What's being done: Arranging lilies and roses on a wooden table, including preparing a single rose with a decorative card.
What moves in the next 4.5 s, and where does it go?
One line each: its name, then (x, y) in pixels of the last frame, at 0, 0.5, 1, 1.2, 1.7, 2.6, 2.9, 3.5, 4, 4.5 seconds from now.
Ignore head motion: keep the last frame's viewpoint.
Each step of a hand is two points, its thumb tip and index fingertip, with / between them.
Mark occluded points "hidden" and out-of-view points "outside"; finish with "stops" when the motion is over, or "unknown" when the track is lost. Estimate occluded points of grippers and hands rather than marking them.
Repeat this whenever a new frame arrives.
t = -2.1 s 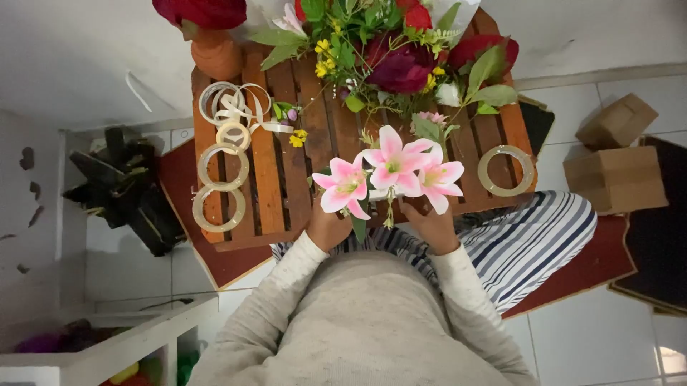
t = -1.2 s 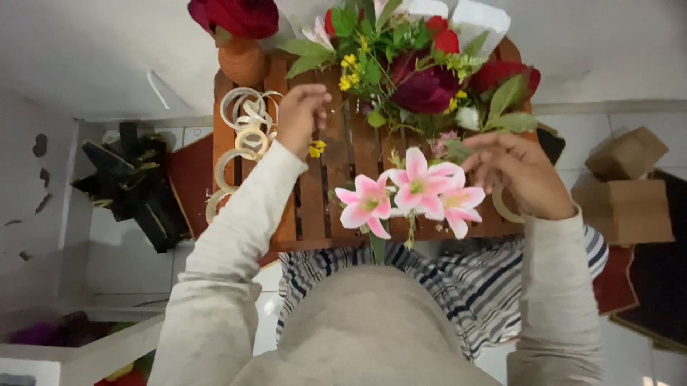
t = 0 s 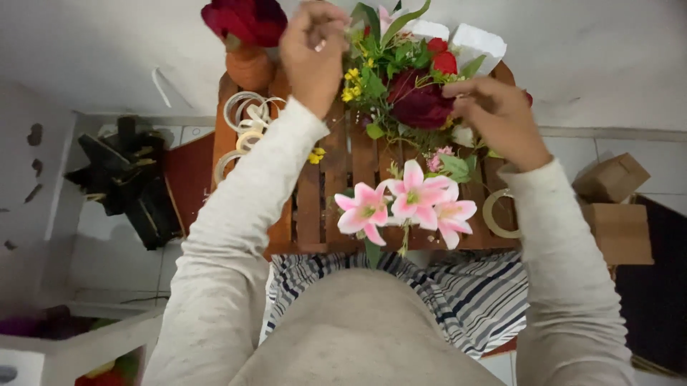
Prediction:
pink lilies in white foam block: (408, 210) (408, 210) (421, 257) (420, 205) (436, 167) stops
red rose with green leaves: (339, 124) (335, 223) (388, 291) (375, 292) (373, 261) (396, 255) (400, 263) (400, 280) (382, 266) (390, 269)
left hand: (339, 28)/(342, 19) (349, 257)/(351, 261) (398, 319)/(411, 304) (386, 308)/(392, 294) (377, 272)/(382, 278) (378, 255)/(395, 239) (378, 257)/(403, 260) (378, 263)/(400, 258) (385, 272)/(398, 258) (400, 282)/(406, 259)
right hand: (457, 103)/(442, 90) (534, 272)/(513, 263) (447, 310)/(422, 283) (435, 284)/(422, 261) (414, 253)/(400, 241) (406, 276)/(414, 246) (428, 266)/(412, 272) (413, 281)/(397, 276) (402, 268)/(399, 275) (390, 275)/(388, 258)

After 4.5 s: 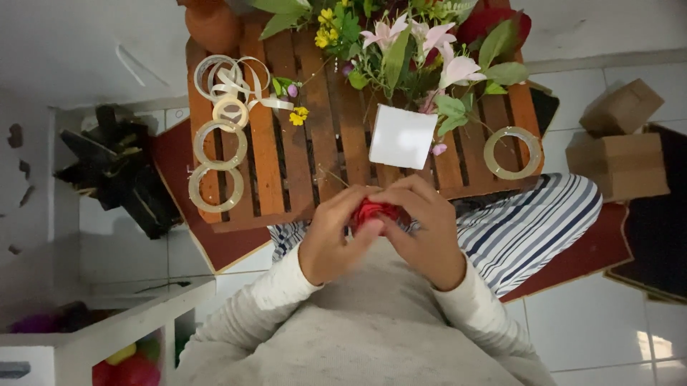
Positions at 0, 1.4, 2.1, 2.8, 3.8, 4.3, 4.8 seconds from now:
red rose with green leaves: (377, 216) (369, 190) (379, 173) (386, 189) (380, 198) (380, 199) (372, 189)
left hand: (382, 217)/(388, 196) (349, 188)/(378, 164) (362, 191)/(370, 203) (364, 192)/(371, 213) (364, 197)/(375, 208) (364, 214)/(377, 215) (372, 207)/(384, 198)
right hand: (372, 212)/(368, 196) (366, 206)/(369, 189) (425, 178)/(418, 155) (387, 191)/(383, 176) (388, 201)/(384, 187) (389, 197)/(384, 192) (426, 180)/(426, 162)

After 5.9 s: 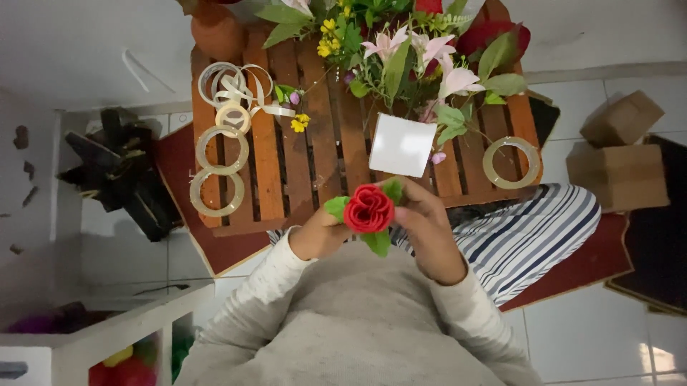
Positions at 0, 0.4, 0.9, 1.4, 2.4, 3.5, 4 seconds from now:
red rose with green leaves: (368, 209) (370, 207) (366, 203) (368, 199) (366, 191) (369, 184) (352, 172)
left hand: (370, 222)/(378, 220) (366, 217)/(374, 213) (366, 212)/(374, 213) (361, 209)/(372, 213) (372, 206)/(376, 180) (365, 207)/(377, 186) (353, 200)/(369, 189)
right hand: (390, 205)/(372, 184) (373, 201)/(370, 201) (404, 189)/(398, 165) (422, 180)/(420, 173) (414, 186)/(403, 175) (366, 214)/(358, 203) (385, 226)/(377, 221)

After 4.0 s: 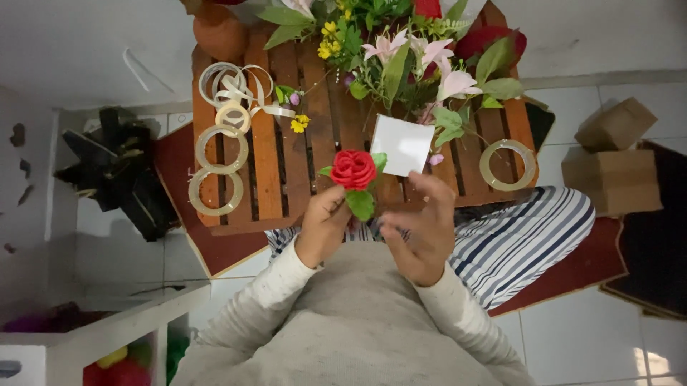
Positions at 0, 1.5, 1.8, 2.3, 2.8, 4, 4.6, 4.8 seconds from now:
red rose with green leaves: (353, 172) (367, 203) (368, 220) (362, 226) (357, 211) (361, 213) (360, 202) (355, 199)
left hand: (353, 200)/(369, 189) (360, 209)/(381, 201) (370, 215)/(380, 217) (369, 223)/(378, 215) (360, 215)/(369, 213) (361, 209)/(367, 212) (365, 203)/(371, 209) (361, 199)/(362, 215)
right hand: (386, 224)/(378, 219) (398, 193)/(394, 201) (410, 194)/(396, 188) (407, 199)/(404, 203) (370, 212)/(369, 204) (392, 189)/(394, 190) (397, 183)/(393, 188) (416, 181)/(407, 173)

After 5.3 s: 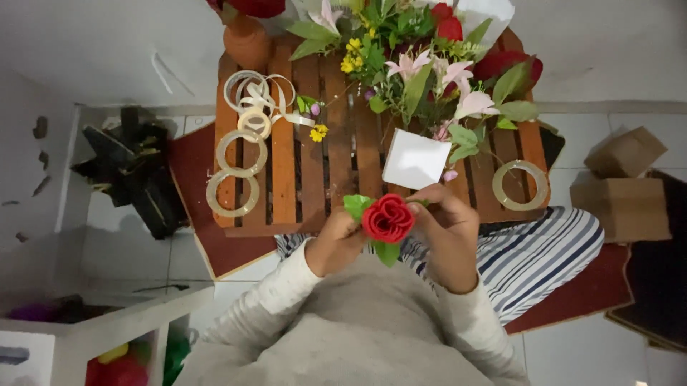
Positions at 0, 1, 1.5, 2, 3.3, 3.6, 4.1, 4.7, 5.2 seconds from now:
red rose with green leaves: (388, 219) (389, 197) (400, 194) (412, 195) (400, 189) (388, 188) (404, 207) (400, 238) (401, 238)
left hand: (385, 219)/(394, 224) (378, 220)/(389, 220) (385, 219)/(383, 237) (377, 219)/(392, 219) (379, 211)/(383, 234) (368, 214)/(387, 205) (376, 220)/(390, 231) (379, 246)/(396, 236) (376, 246)/(396, 242)
right hand: (405, 205)/(407, 204) (401, 233)/(385, 226) (392, 232)/(388, 222) (392, 220)/(388, 208) (399, 221)/(400, 219) (451, 221)/(435, 207) (418, 208)/(401, 195) (398, 235)/(377, 215) (406, 216)/(391, 210)

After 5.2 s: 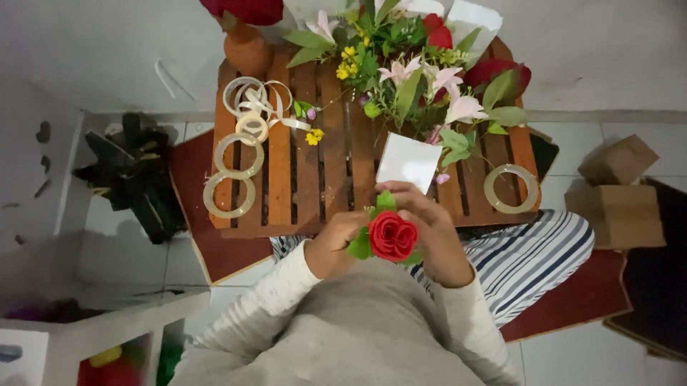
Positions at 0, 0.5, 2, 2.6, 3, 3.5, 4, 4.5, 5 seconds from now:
red rose with green leaves: (392, 236) (397, 239) (383, 203) (379, 192) (385, 199) (376, 186) (382, 204) (370, 207) (379, 219)
left hand: (367, 243)/(388, 241) (378, 244)/(390, 244) (378, 214)/(388, 218) (370, 212)/(391, 199) (370, 215)/(394, 200) (370, 209)/(386, 189) (371, 214)/(390, 219) (372, 204)/(380, 227) (381, 219)/(381, 241)
right hand: (395, 214)/(382, 208) (408, 213)/(380, 220) (408, 205)/(396, 204) (382, 221)/(375, 219) (381, 229)/(376, 222) (420, 248)/(404, 238) (391, 211)/(389, 201) (432, 203)/(425, 189) (407, 204)/(404, 206)

